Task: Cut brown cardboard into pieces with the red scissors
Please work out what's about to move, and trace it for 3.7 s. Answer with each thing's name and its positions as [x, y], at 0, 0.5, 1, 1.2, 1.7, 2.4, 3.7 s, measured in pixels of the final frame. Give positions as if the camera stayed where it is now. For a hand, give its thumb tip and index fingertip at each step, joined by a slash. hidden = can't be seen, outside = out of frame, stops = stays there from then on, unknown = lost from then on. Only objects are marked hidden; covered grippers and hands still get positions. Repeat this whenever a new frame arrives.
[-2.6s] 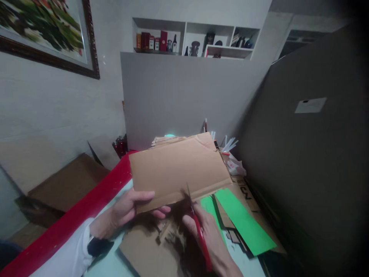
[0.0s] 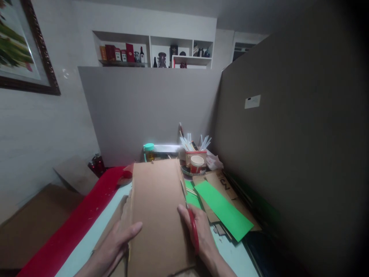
brown cardboard sheet with small printed label: [159, 215] [161, 214] [160, 215] [159, 217] [148, 221] [150, 224] [153, 232]
left hand: [142, 217]/[142, 200] [143, 222]/[137, 201] [144, 221]/[141, 201] [145, 220]/[138, 202] [132, 205]/[129, 190] [142, 209]/[137, 189] [145, 209]/[144, 196]
right hand: [180, 205]/[188, 220] [183, 202]/[191, 216] [182, 202]/[191, 218] [179, 201]/[188, 216] [174, 210]/[185, 226] [174, 213]/[184, 227] [173, 206]/[182, 221]

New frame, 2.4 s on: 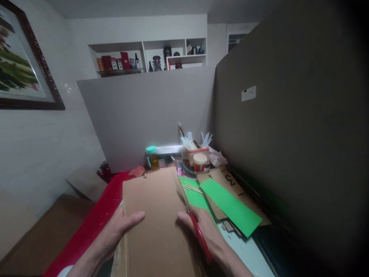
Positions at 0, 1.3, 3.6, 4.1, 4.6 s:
red-handled scissors: [195, 225] [193, 221] hidden [190, 210] [194, 210]
brown cardboard sheet with small printed label: [156, 225] [160, 232] [164, 225] [161, 230] [166, 232]
left hand: [146, 211]/[142, 192] [150, 211]/[149, 198] [154, 216]/[152, 200] [154, 216]/[151, 199] [155, 220]/[150, 204]

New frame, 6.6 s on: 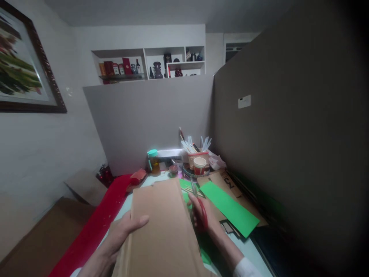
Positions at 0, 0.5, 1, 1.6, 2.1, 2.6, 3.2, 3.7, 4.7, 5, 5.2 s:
red-handled scissors: [200, 206] [199, 206] [203, 202] [207, 197] [185, 221] [179, 232] [181, 235] [182, 234] [183, 231] [183, 228] [186, 229]
brown cardboard sheet with small printed label: [160, 229] [144, 224] [145, 236] [150, 230] [142, 230] [132, 230] [133, 230] [137, 232] [142, 231] stops
left hand: [151, 217]/[152, 201] [130, 210]/[134, 199] [130, 213]/[137, 206] [127, 210]/[132, 200] [122, 207]/[125, 199] [114, 206]/[117, 198] [116, 206]/[118, 199] [120, 206]/[122, 198] [127, 207]/[129, 199] [126, 208]/[128, 201] [130, 210]/[129, 199]

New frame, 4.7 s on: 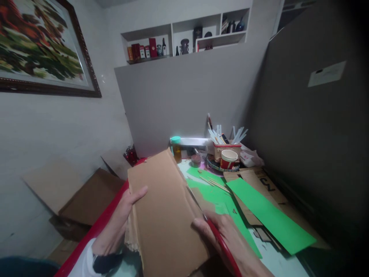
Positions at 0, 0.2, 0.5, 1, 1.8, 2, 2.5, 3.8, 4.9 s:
red-handled scissors: [211, 226] [212, 223] [215, 225] [216, 224] [215, 225] [214, 227] [216, 224] [224, 219] [227, 210]
brown cardboard sheet with small printed label: [165, 213] [165, 213] [167, 214] [168, 216] [167, 217] [169, 218] [169, 216] [174, 221] [169, 194]
left hand: [152, 188]/[153, 180] [151, 189]/[152, 182] [155, 192]/[153, 181] [157, 194]/[154, 183] [158, 195]/[157, 184] [159, 196]/[158, 185] [160, 197]/[157, 184] [162, 201]/[159, 184] [160, 194]/[173, 202]
right hand: [193, 216]/[210, 237] [192, 214]/[209, 237] [195, 217]/[204, 237] [195, 215]/[204, 234] [196, 213]/[210, 237] [195, 215]/[208, 234] [196, 211]/[212, 233] [205, 202]/[215, 222] [221, 204]/[222, 191]

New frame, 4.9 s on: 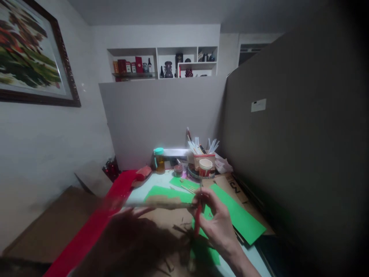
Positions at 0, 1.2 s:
red-handled scissors: [198, 212] [186, 218]
brown cardboard sheet with small printed label: [150, 205] [133, 177]
left hand: [141, 205]/[153, 212] [152, 198]/[154, 190]
right hand: [194, 207]/[195, 196] [174, 220]/[172, 216]

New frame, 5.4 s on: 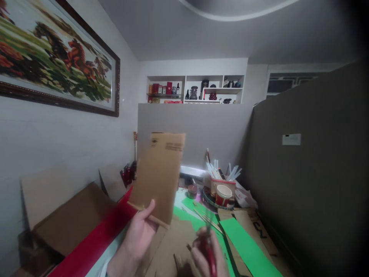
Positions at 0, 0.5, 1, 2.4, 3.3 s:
red-handled scissors: [209, 246] [237, 248] [190, 257] [184, 272] [178, 265]
brown cardboard sheet with small printed label: [158, 177] [212, 205] [176, 207] [115, 189] [126, 193]
left hand: [157, 199]/[158, 191] [183, 227]/[180, 222] [190, 257]/[185, 235] [117, 203]/[117, 196] [127, 208]/[127, 202]
right hand: [188, 238]/[193, 234] [220, 228]/[225, 226] [195, 258]/[188, 233] outside [189, 273]/[185, 265]

